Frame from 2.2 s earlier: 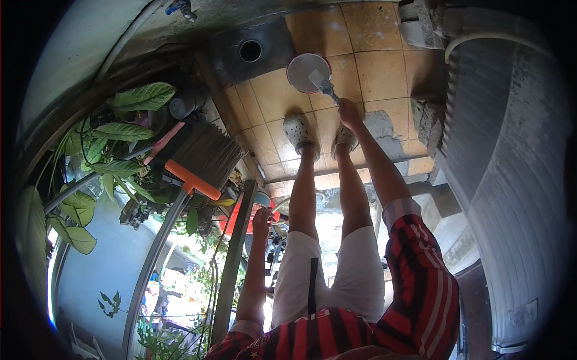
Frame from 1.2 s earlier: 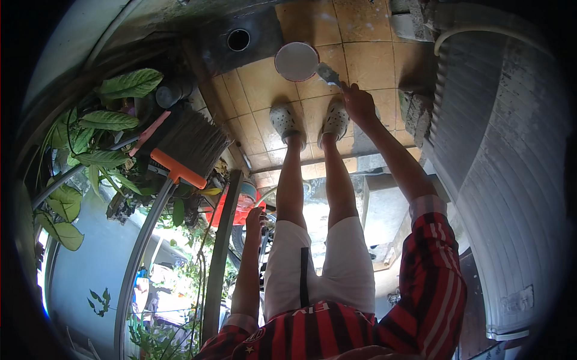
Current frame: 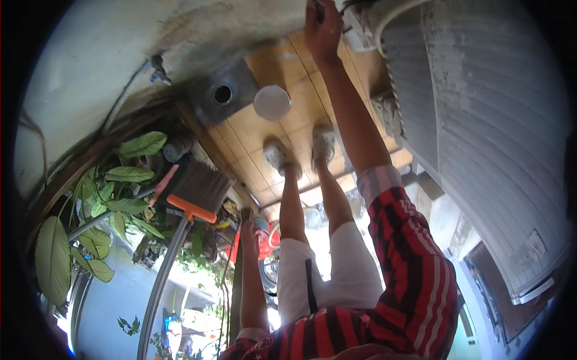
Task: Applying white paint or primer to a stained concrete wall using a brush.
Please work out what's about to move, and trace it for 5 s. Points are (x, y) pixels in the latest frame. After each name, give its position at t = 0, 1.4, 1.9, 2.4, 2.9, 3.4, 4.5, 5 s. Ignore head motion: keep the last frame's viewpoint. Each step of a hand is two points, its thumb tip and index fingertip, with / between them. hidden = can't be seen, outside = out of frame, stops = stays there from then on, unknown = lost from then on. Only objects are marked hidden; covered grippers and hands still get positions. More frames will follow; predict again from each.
paintbrush: (318, 7) hidden hidden hidden hidden hidden hidden (266, 37)
left hand: (253, 220)/(256, 220) (302, 184)/(326, 170) (265, 183)/(290, 163) (260, 181)/(283, 158) (260, 171)/(289, 143) (272, 176)/(288, 145) (320, 159)/(307, 144) (265, 186)/(264, 181)
right hand: (318, 4)/(321, 2) (317, 20)/(314, 23) (320, 18)/(317, 23) (322, 17)/(318, 22) (315, 17)/(311, 23) (316, 18)/(312, 24) (320, 17)/(315, 24) (292, 58)/(292, 56)

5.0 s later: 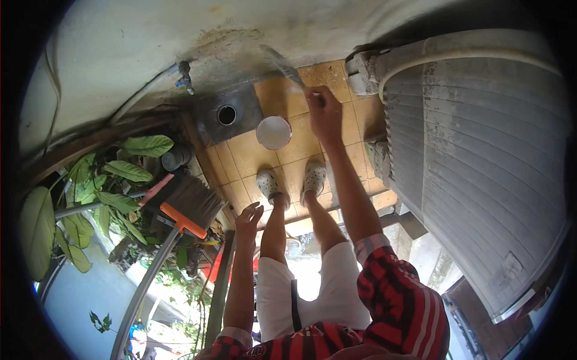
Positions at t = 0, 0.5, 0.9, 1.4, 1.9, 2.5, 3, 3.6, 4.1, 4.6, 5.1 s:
paintbrush: (290, 72) (326, 33) (384, 6) (348, 37) hidden (351, 41) outside (317, 57) outside (373, 19) hidden
left hand: (260, 210)/(259, 205) (276, 187)/(273, 184) (292, 156)/(286, 145) (288, 140)/(283, 129) (287, 137)/(282, 129) (288, 135)/(284, 126) stops
right hand: (309, 95)/(309, 94) (330, 58)/(334, 59) (408, 40)/(409, 38) (363, 57)/(367, 56) unknown

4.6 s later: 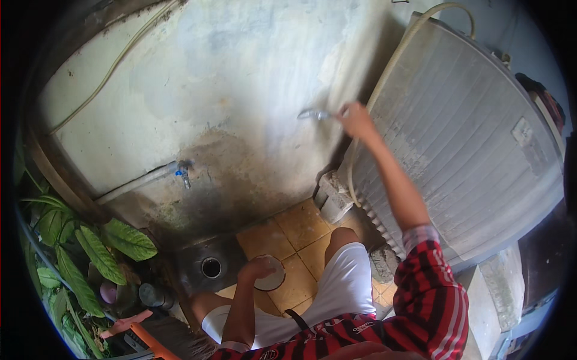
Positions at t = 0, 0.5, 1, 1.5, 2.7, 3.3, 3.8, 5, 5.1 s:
paintbrush: (320, 114) (362, 10) (377, 15) (308, 164) (300, 125) (290, 196) (358, 93) (353, 74) (349, 74)
right hand: (335, 114)/(344, 114) (368, 21)/(375, 25) (379, 21)/(385, 25) (319, 167)/(323, 167) (307, 125)/(315, 128) (294, 195)/(300, 193) (342, 95)/(344, 99) (354, 82)/(354, 94) (350, 88)/(348, 94)

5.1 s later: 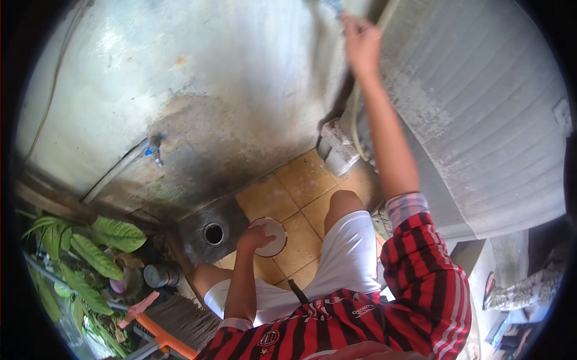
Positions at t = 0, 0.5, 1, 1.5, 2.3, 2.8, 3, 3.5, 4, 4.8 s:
paintbrush: (336, 7) (302, 132) outside (300, 120) (271, 238) (267, 231) (271, 228) (278, 231) (285, 223) (282, 218)
left hand: (274, 240)/(266, 232) (276, 236)/(270, 226) (278, 234)/(270, 227) (258, 232)/(253, 234) (240, 232)/(229, 228) (241, 233)/(230, 229) (243, 230)/(232, 227) (245, 232)/(235, 230) stops
right hand: (339, 23)/(338, 31) (317, 128)/(324, 134) outside (313, 132)/(314, 137) (279, 242)/(281, 242) (276, 229)/(279, 228) (284, 223)/(288, 221) (295, 226)/(288, 223) (306, 217)/(297, 213) (297, 205)/(302, 206)

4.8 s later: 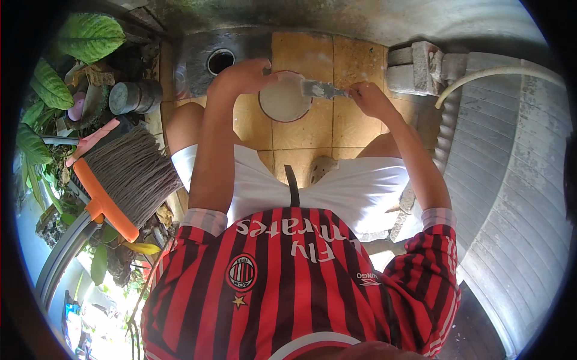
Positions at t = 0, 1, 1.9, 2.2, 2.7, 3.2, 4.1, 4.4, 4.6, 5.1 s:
paintbrush: (324, 90) hidden hidden hidden hidden (425, 18) (461, 1) (397, 43) (431, 11) hidden
left hand: (280, 78)/(267, 68) (266, 67)/(253, 67) (273, 68)/(261, 69) (269, 68)/(258, 68) (273, 73)/(263, 69) (274, 80)/(264, 68) (284, 96)/(276, 83) (289, 103)/(282, 86) (286, 93)/(280, 79) (289, 84)/(280, 76)

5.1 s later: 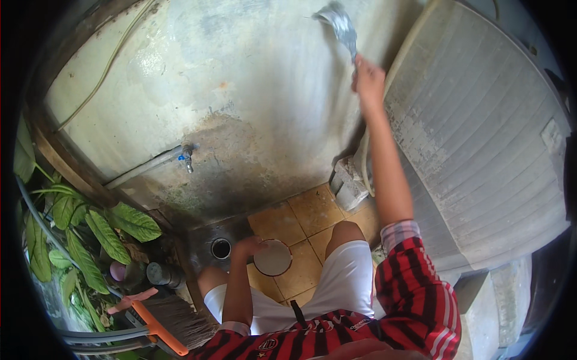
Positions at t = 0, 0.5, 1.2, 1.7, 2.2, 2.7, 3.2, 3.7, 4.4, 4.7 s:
paintbrush: (345, 32) (343, 114) (215, 114) (240, 95) (269, 156) (278, 190) (281, 250) (280, 260) (286, 231) (291, 220)
small red-rimmed paint bucket: (272, 257) (272, 257) (272, 257) (272, 257) (272, 257) (274, 257) (279, 252) (272, 254) (269, 236) (261, 229)
left hand: (267, 248)/(260, 245) (269, 250)/(263, 246) (266, 249)/(259, 246) (255, 250)/(249, 251) (251, 246)/(238, 247) (259, 257)/(256, 260) (267, 252)/(262, 254) (262, 253)/(257, 256) (253, 237)/(249, 241) (244, 232)/(241, 236)
right hand: (353, 60)/(345, 68) (355, 135)/(356, 138) (240, 128)/(247, 130) (269, 111)/(277, 112) (292, 166)/(289, 171) (299, 195)/(298, 196) (282, 251)/(285, 252) (289, 255)/(290, 255) (304, 230)/(302, 226) (312, 221)/(307, 214)

